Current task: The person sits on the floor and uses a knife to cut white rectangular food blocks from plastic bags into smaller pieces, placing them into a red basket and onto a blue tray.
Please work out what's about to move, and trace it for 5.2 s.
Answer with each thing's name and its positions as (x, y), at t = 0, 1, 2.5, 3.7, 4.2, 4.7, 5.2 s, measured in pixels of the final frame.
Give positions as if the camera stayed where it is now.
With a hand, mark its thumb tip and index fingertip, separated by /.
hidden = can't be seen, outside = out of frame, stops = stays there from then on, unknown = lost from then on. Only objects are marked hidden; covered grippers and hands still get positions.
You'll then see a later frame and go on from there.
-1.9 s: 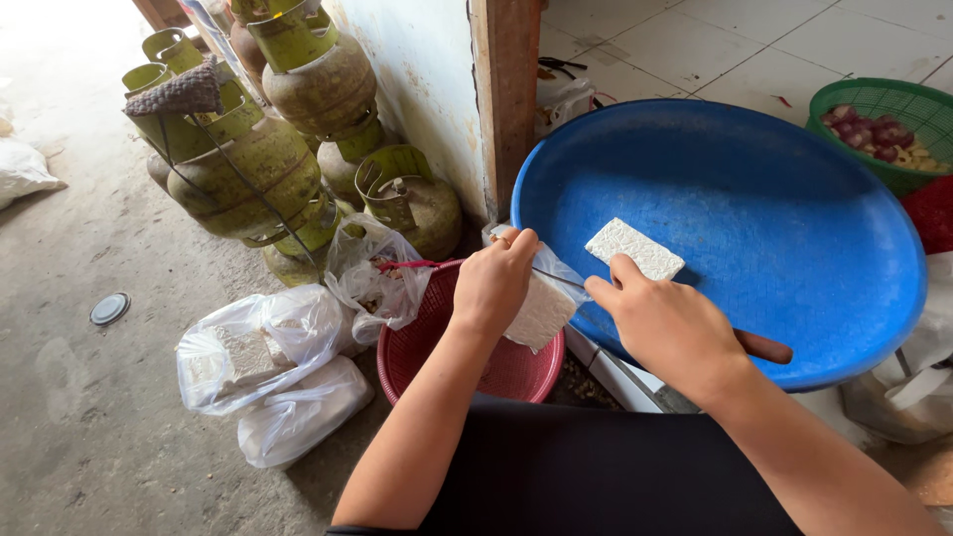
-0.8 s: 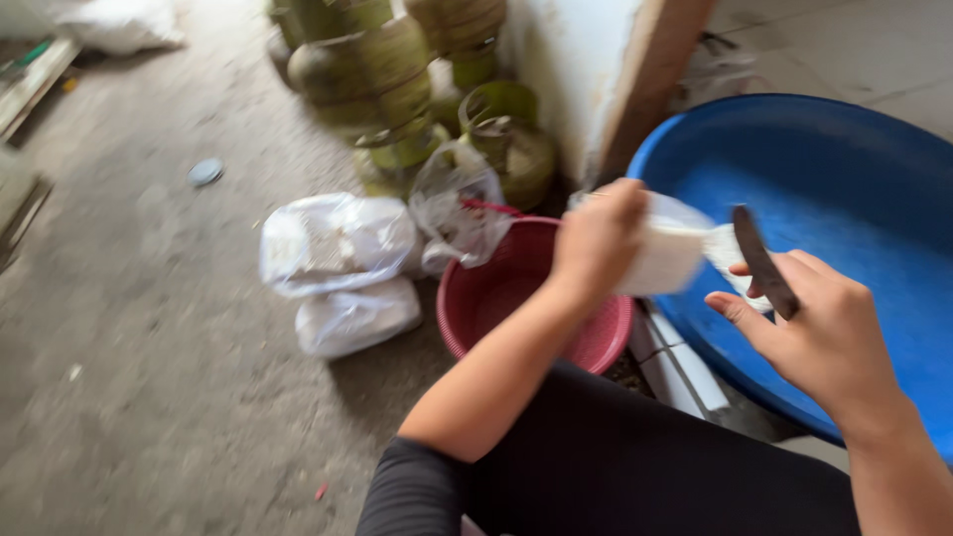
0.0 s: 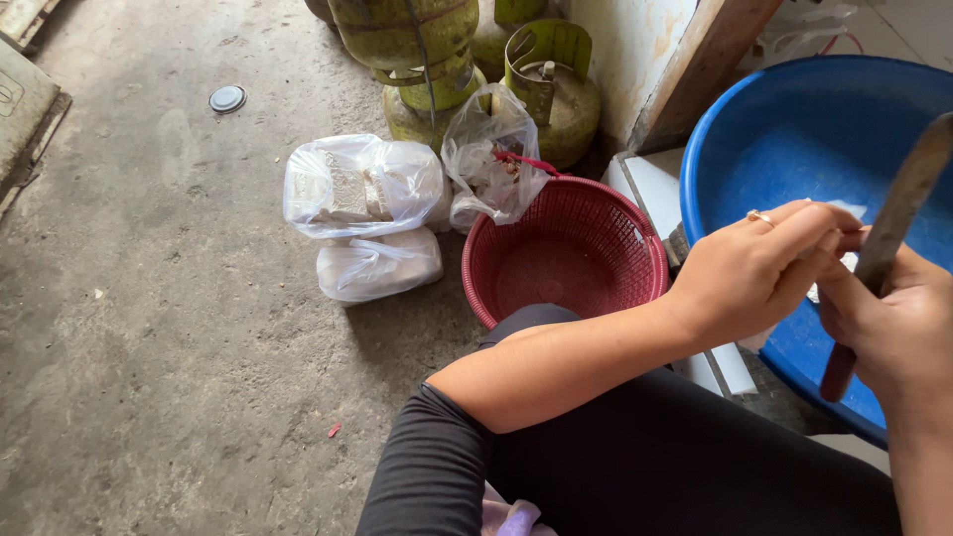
knife with wooden handle: (886, 246) (860, 278) (823, 306) (802, 286) (775, 295) (798, 307) (910, 305)
white tempeh block: hidden (745, 323) (744, 331) (737, 338) (736, 317) (741, 234) (726, 279)
clear plastic wrapper: (841, 220) (759, 301) (749, 315) (728, 310) (712, 300) (724, 265) (723, 265)
left hand: (840, 243)/(839, 238) (755, 257)/(766, 244) (726, 364)/(745, 315) (705, 338)/(692, 298) (718, 340)/(706, 296) (727, 306)/(721, 281) (713, 278)/(668, 267)
right hand: (817, 249)/(811, 253) (809, 297)/(793, 296) (758, 350)/(778, 330) (753, 301)/(759, 311) (721, 340)/(742, 327) (737, 307)/(764, 311) (790, 302)/(804, 318)

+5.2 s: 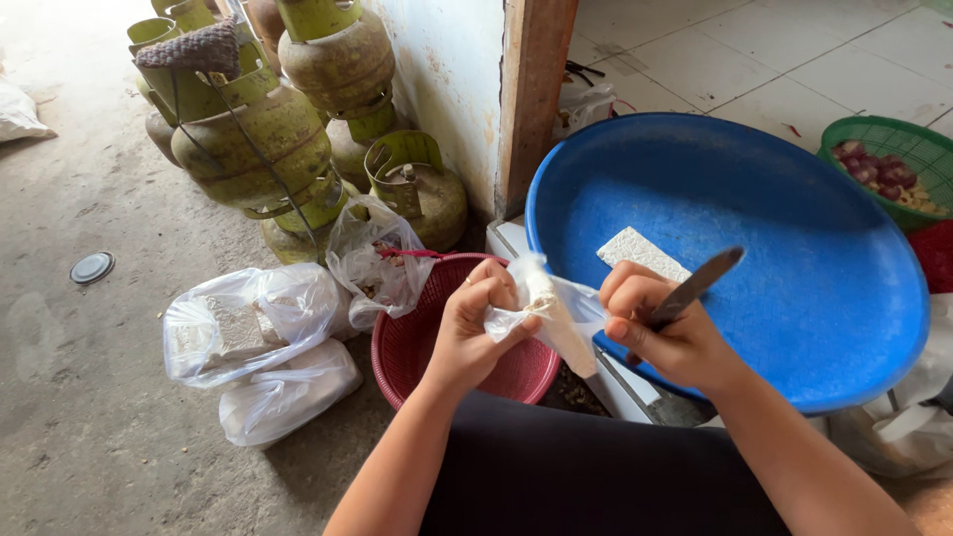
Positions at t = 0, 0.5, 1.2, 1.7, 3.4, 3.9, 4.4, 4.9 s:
knife with wooden handle: (677, 302) (610, 312) (639, 307) (633, 313) hidden hidden hidden (501, 282)
white tempeh block: (557, 320) (545, 317) (560, 335) (511, 287) hidden hidden hidden (579, 251)
clear plastic wrapper: (551, 310) (528, 305) (553, 358) (528, 319) hidden hidden (465, 280) (408, 310)
left hand: (549, 322)/(514, 324) (506, 295)/(485, 310) (524, 310)/(540, 267) (479, 267)/(489, 253) unknown
right hand: (603, 325)/(621, 334) (564, 385)/(579, 325) (596, 361)/(606, 356) (578, 338)/(583, 334) unknown

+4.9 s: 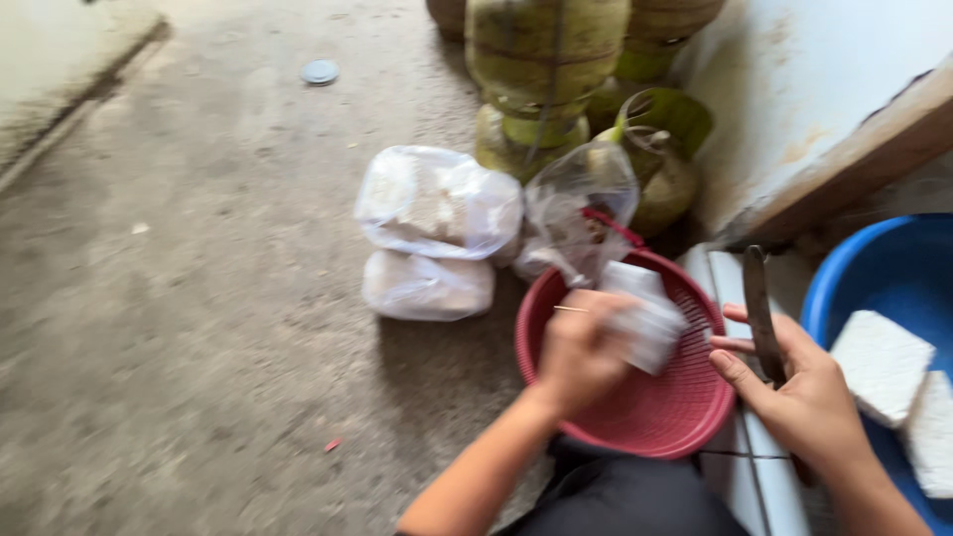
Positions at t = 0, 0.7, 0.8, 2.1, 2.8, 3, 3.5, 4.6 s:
knife with wooden handle: (770, 354) (787, 371) (787, 371) (652, 313) (569, 431) (580, 463) (625, 474) (679, 476)
clear plastic wrapper: (640, 316) (580, 243) (582, 240) (572, 245) stops
white tempeh block: hidden hidden hidden (401, 204) (400, 416) (412, 448) (435, 446) (484, 442)
clear plastic wrapper: hidden hidden hidden hidden (402, 381) (417, 410) (442, 413) (494, 409)
left hand: (627, 331)/(630, 306) (595, 259)/(579, 237) (593, 257)/(585, 236) (386, 196)/(384, 195) (357, 348)/(355, 343) (377, 372)/(375, 366) (419, 370)/(419, 362) (476, 358)/(472, 352)
right hand: (726, 360)/(733, 316) (737, 378)/(730, 362) (734, 379)/(728, 366) (622, 336)/(612, 312) (523, 440)/(474, 401) (525, 465)/(474, 425) (568, 471)/(502, 403) (614, 467)/(553, 404)

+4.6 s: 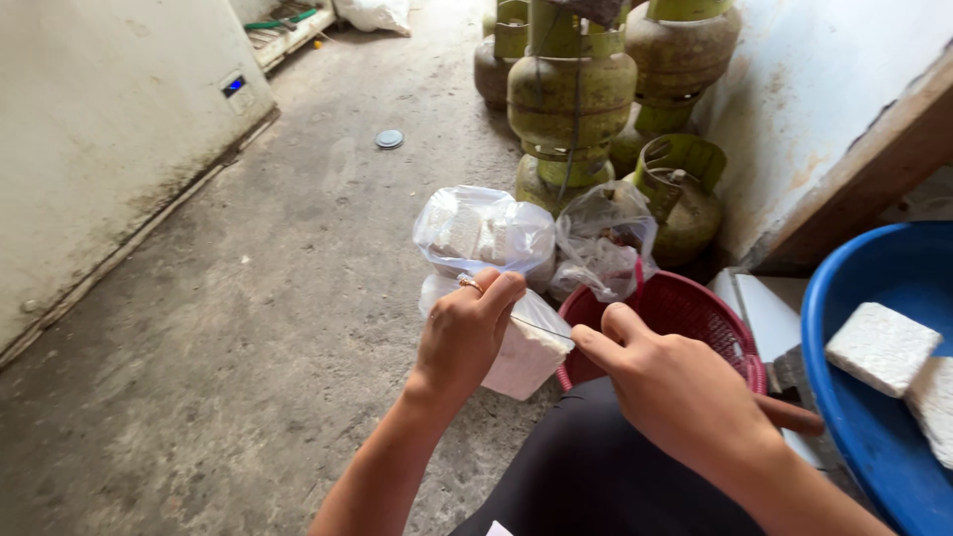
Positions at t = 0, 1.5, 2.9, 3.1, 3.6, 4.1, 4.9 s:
knife with wooden handle: (670, 372) (696, 372) (950, 364) (899, 375) (915, 379) (930, 383) (882, 346)
white tempeh block: (524, 354) (550, 318) (810, 376) (803, 381) (802, 383) (787, 360) (771, 355)
clear plastic wrapper: (532, 331) (567, 300) (811, 385) (811, 393) (810, 397) (783, 369) (781, 389)
left hand: (519, 293)/(516, 288) (554, 271)/(551, 266) (817, 338)/(812, 341) (822, 346)/(813, 345) (809, 350)/(796, 355) (779, 313)/(790, 321) (737, 324)/(730, 318)
right hand: (621, 370)/(575, 325) (662, 364)/(640, 334) (881, 351)/(901, 321) (826, 363)/(859, 344) (862, 351)/(875, 358) (881, 346)/(868, 359) (861, 364)/(876, 360)

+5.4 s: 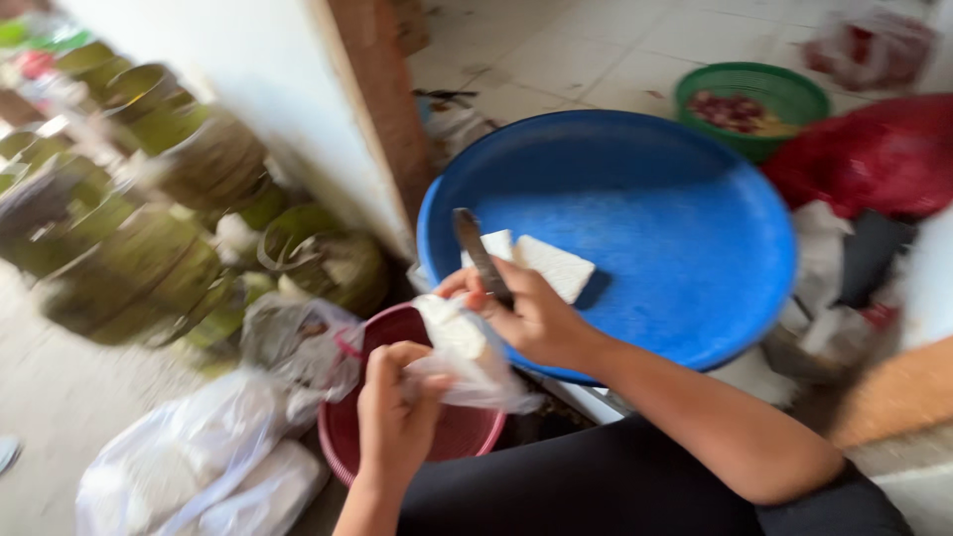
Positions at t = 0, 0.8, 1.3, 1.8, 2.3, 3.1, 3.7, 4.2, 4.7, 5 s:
knife with wooden handle: (496, 283) (489, 300) (465, 323) (468, 340) (525, 261) (613, 214) hidden hidden (535, 258) (465, 315)
white tempeh block: (465, 345) (458, 375) (444, 340) (450, 354) (438, 280) (558, 245) stops
clear plastic wrapper: (474, 375) (456, 396) (447, 374) (449, 382) (415, 337) (301, 376) (298, 344) (300, 358) stops
plastic-wrapped tempeh block: hidden hidden hidden hidden hidden (199, 450) (199, 450) (203, 452) (193, 451) (231, 391)
left hand: (444, 371)/(426, 357) (406, 353)/(401, 356) (428, 352)/(402, 349) (393, 347)/(388, 351) (352, 341)/(358, 347) (265, 391)/(267, 375) (335, 347)/(328, 358) (212, 445)/(204, 452) (203, 437)/(183, 452) (190, 421)/(171, 411)
right hand: (458, 299)/(467, 300) (454, 328)/(461, 321) (434, 364)/(427, 329) (455, 373)/(430, 345) (475, 285)/(467, 268) (576, 231)/(596, 190) (557, 275)/(555, 245) (544, 292)/(530, 266) (530, 292)/(514, 249) (456, 345)/(437, 309)

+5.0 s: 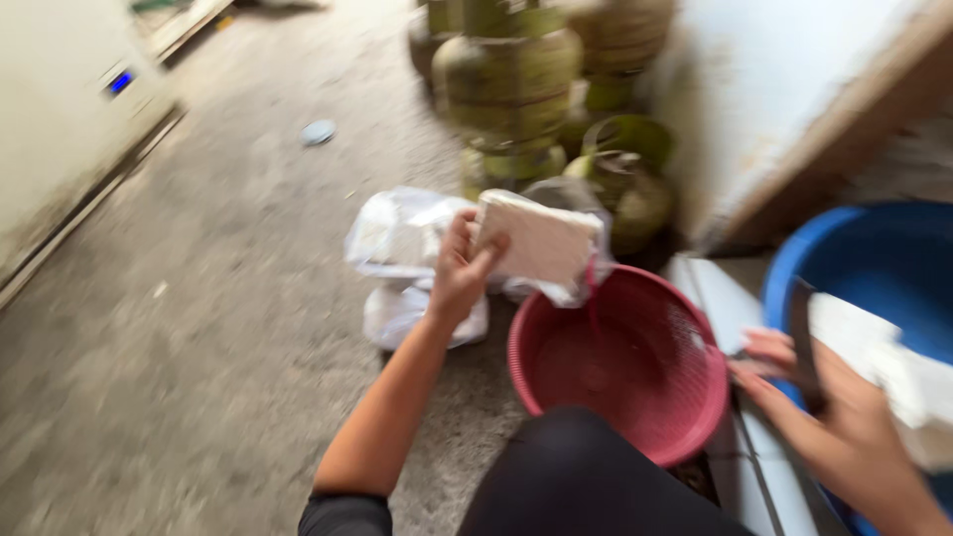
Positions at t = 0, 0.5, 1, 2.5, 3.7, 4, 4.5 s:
knife with wooden handle: (809, 380) outside outside (908, 509) (907, 512) outside outside
plastic-wrapped tempeh block: (536, 241) (900, 357) (931, 357) (698, 402) (721, 398) (707, 343) (842, 406)
left hand: (503, 240)/(494, 219) (845, 348)/(845, 335) (833, 337)/(833, 350) (760, 367)/(756, 360) (773, 368)/(767, 359) (709, 277)/(704, 276) (818, 377)/(822, 353)
right hand: (766, 394)/(775, 345) outside/(937, 371) outside/(948, 413) (837, 459)/(816, 432) (836, 462)/(823, 445) (879, 447)/(869, 438) (906, 429)/(914, 380)

